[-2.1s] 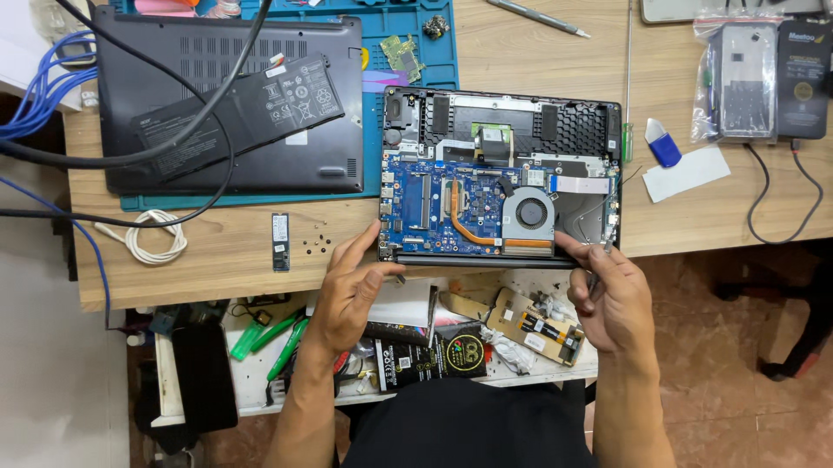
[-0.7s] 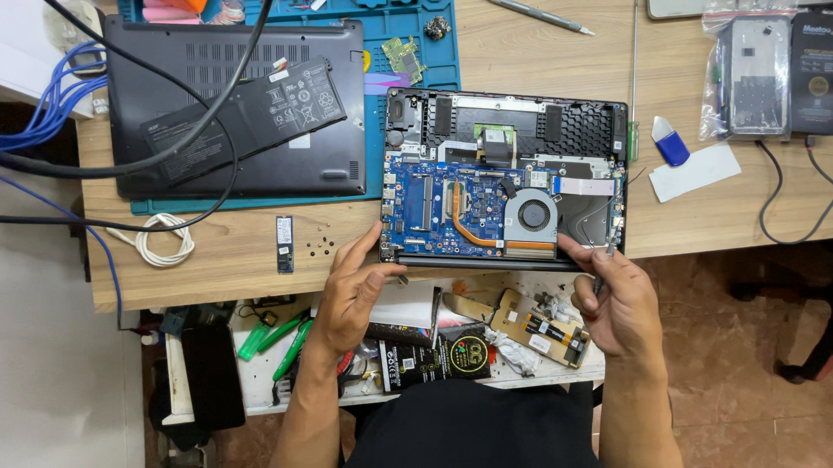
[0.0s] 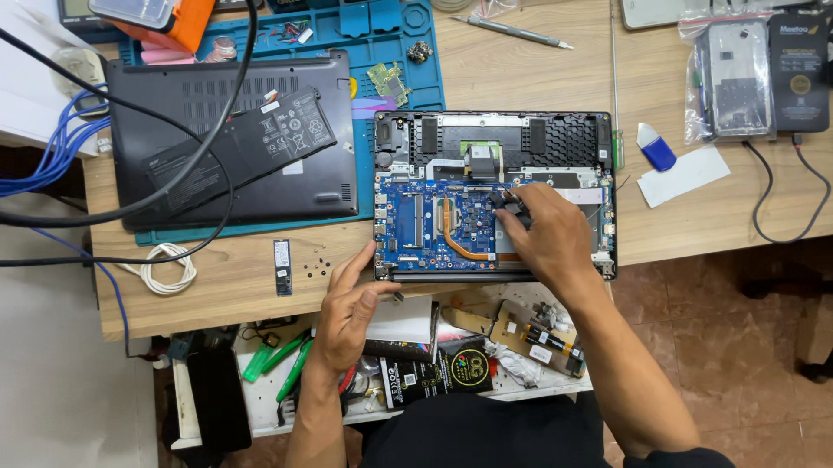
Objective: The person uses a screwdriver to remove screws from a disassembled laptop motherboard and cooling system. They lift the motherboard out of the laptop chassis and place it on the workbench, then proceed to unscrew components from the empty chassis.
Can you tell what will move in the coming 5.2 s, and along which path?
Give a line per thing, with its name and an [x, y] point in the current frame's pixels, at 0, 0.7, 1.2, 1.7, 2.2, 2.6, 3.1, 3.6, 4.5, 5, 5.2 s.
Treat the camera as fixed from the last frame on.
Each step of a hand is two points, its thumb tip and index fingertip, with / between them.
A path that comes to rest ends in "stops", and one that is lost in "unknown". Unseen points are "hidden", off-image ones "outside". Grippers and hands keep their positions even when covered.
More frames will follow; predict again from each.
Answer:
small precision screwdriver: [513, 204] [495, 190] [508, 179] [532, 194] [508, 195] [509, 193] [518, 166] [557, 147] [592, 218] [549, 219] [544, 218]
right hand: [503, 211]/[509, 196] [496, 203]/[495, 184] [503, 203]/[501, 176] [509, 204]/[509, 187] [501, 211]/[501, 190] [503, 208]/[502, 183] [498, 185]/[504, 162] [550, 154]/[560, 130] [579, 219]/[582, 207] [551, 218]/[550, 213] [543, 219]/[542, 213]

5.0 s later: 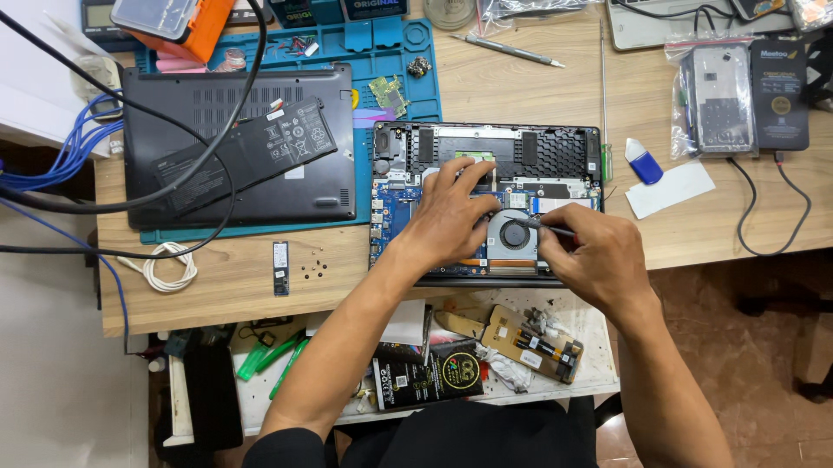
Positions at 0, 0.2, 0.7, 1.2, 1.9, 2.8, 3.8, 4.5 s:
small precision screwdriver: [540, 226] [535, 225] [530, 220] [507, 211] [508, 212] [508, 214] [518, 214] [574, 208]
left hand: [478, 223]/[492, 210] [481, 221]/[489, 208] [482, 221]/[487, 205] [480, 221]/[487, 205] [480, 224]/[488, 209] [480, 223]/[487, 209] [481, 224]/[487, 210] [496, 219]/[498, 199]
right hand: [542, 225]/[541, 220] [535, 226]/[534, 220] [526, 221]/[526, 217] [507, 211]/[506, 193] [513, 218]/[502, 196] [510, 214]/[503, 190] [515, 222]/[511, 192] [556, 213]/[563, 190]

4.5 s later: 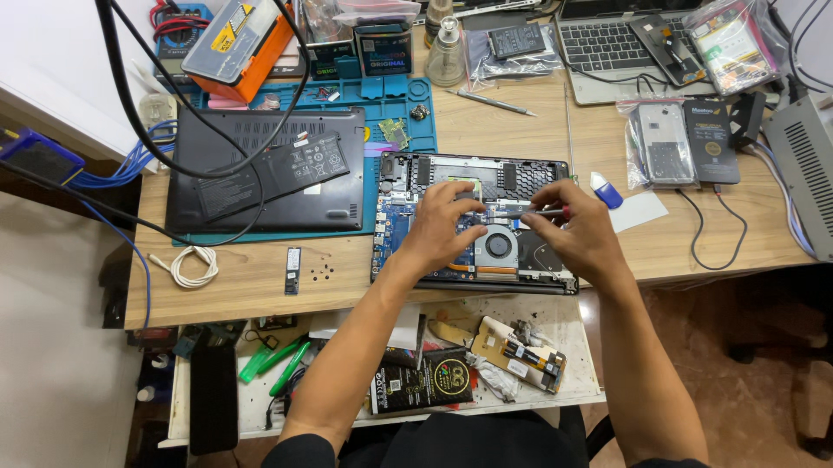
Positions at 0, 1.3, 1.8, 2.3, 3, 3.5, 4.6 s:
small precision screwdriver: [543, 213] [572, 242] [527, 216] [541, 196] stops
left hand: [481, 227]/[483, 211] [315, 273]/[311, 265] [438, 294]/[404, 208] [437, 294]/[397, 203] [430, 260]/[377, 190] [382, 213]/[399, 196] [368, 194]/[400, 186]
right hand: [529, 217]/[534, 199] [563, 248]/[581, 218] [533, 224]/[517, 203] [530, 210]/[516, 195] [522, 209]/[515, 196] stops

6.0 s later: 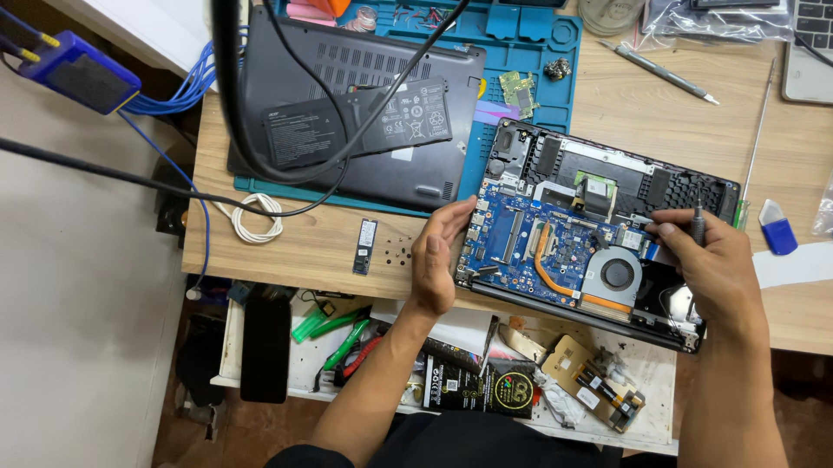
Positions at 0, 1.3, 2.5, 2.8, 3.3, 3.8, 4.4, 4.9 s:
small precision screwdriver: [698, 225] [688, 219] [687, 217] [686, 217] [715, 275] [696, 318] [679, 297] [693, 304]
silver laptop cooling fan: [616, 274] [616, 274] [616, 274] [616, 274] [616, 274] [616, 274] [623, 270] [634, 289]
left hand: [433, 237]/[469, 204] [434, 233]/[476, 207] [486, 270]/[502, 262] [488, 282]/[496, 297] [569, 215]/[568, 199] [570, 221]/[577, 208] [570, 219]/[575, 207] [572, 232]/[589, 215]
right hand: [663, 226]/[655, 218] [656, 219]/[645, 212] [656, 218]/[647, 210] [656, 218]/[647, 212] [683, 268]/[673, 256] [670, 309]/[667, 283] [650, 296]/[658, 281] [664, 306]/[667, 291]

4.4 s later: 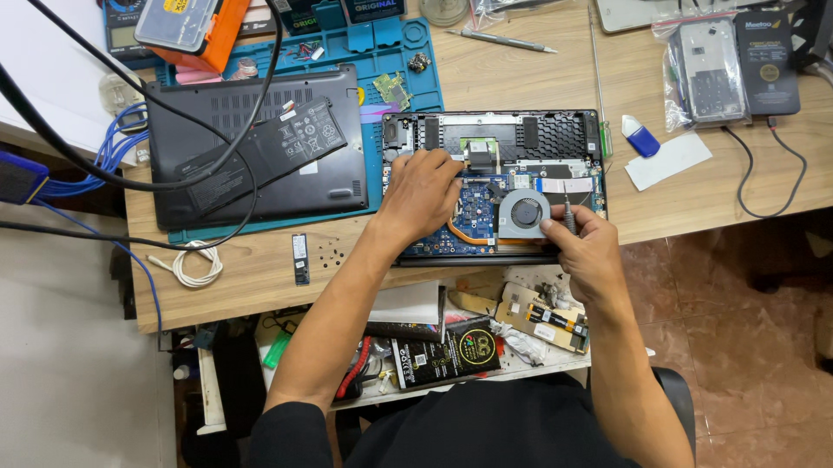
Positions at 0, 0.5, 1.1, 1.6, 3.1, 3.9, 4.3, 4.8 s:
small precision screwdriver: [569, 217] [581, 219] [579, 221] [570, 229] [578, 226] [611, 213] [610, 218] [520, 246]
silver laptop cooling fan: [525, 212] [537, 224] [535, 224] [527, 232] [538, 223] [561, 216] [563, 212] [559, 205]
left hand: [458, 181]/[462, 170] [463, 191]/[472, 173] [487, 193]/[493, 187] [500, 194]/[491, 192] [500, 178]/[498, 172] [491, 175]/[485, 179] [491, 173]/[486, 178] [494, 167]/[493, 176]
right hand: [546, 224]/[551, 211] [559, 228]/[559, 216] [558, 229]/[558, 216] [549, 237]/[548, 222] [565, 229]/[568, 206] [596, 213]/[606, 195] [599, 211]/[607, 194] [522, 255]/[518, 240]

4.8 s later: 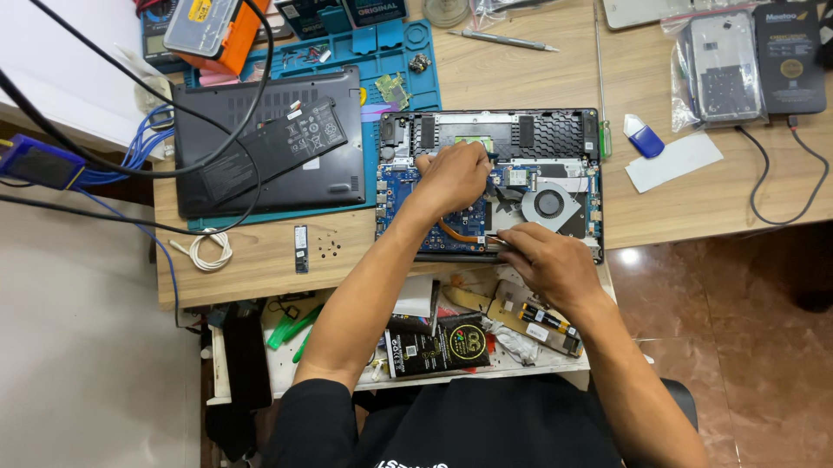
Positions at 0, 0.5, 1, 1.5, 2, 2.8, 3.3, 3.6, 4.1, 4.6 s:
small precision screwdriver: [504, 242] [503, 244] [517, 249] [526, 251] hidden hidden hidden hidden hidden hidden
blue motherboard with copper heat pipe: [445, 211] [443, 212] [453, 209] [452, 206] [452, 211] [437, 161] [343, 136] [278, 145] [250, 160] [259, 161]
silver laptop cooling fan: [549, 204] [549, 204] [549, 204] [549, 204] [543, 204] [545, 146] [420, 112] [339, 115] [300, 133] [293, 146]
left hand: [484, 163]/[484, 172] [382, 166]/[395, 155] [387, 196]/[387, 175] [392, 185]/[387, 176] [390, 195]/[382, 185] [364, 152]/[359, 136] [263, 140]/[223, 127] [191, 160]/[142, 154] [173, 175]/[146, 164] [179, 170]/[174, 159]
right hand: [505, 251]/[502, 235] [507, 249]/[501, 240] [507, 249]/[504, 243] [510, 252]/[509, 237] [529, 232]/[556, 184] [530, 178]/[564, 119] [410, 142]/[431, 84] [329, 145]/[347, 90] [290, 158]/[303, 100] [298, 171]/[292, 96]

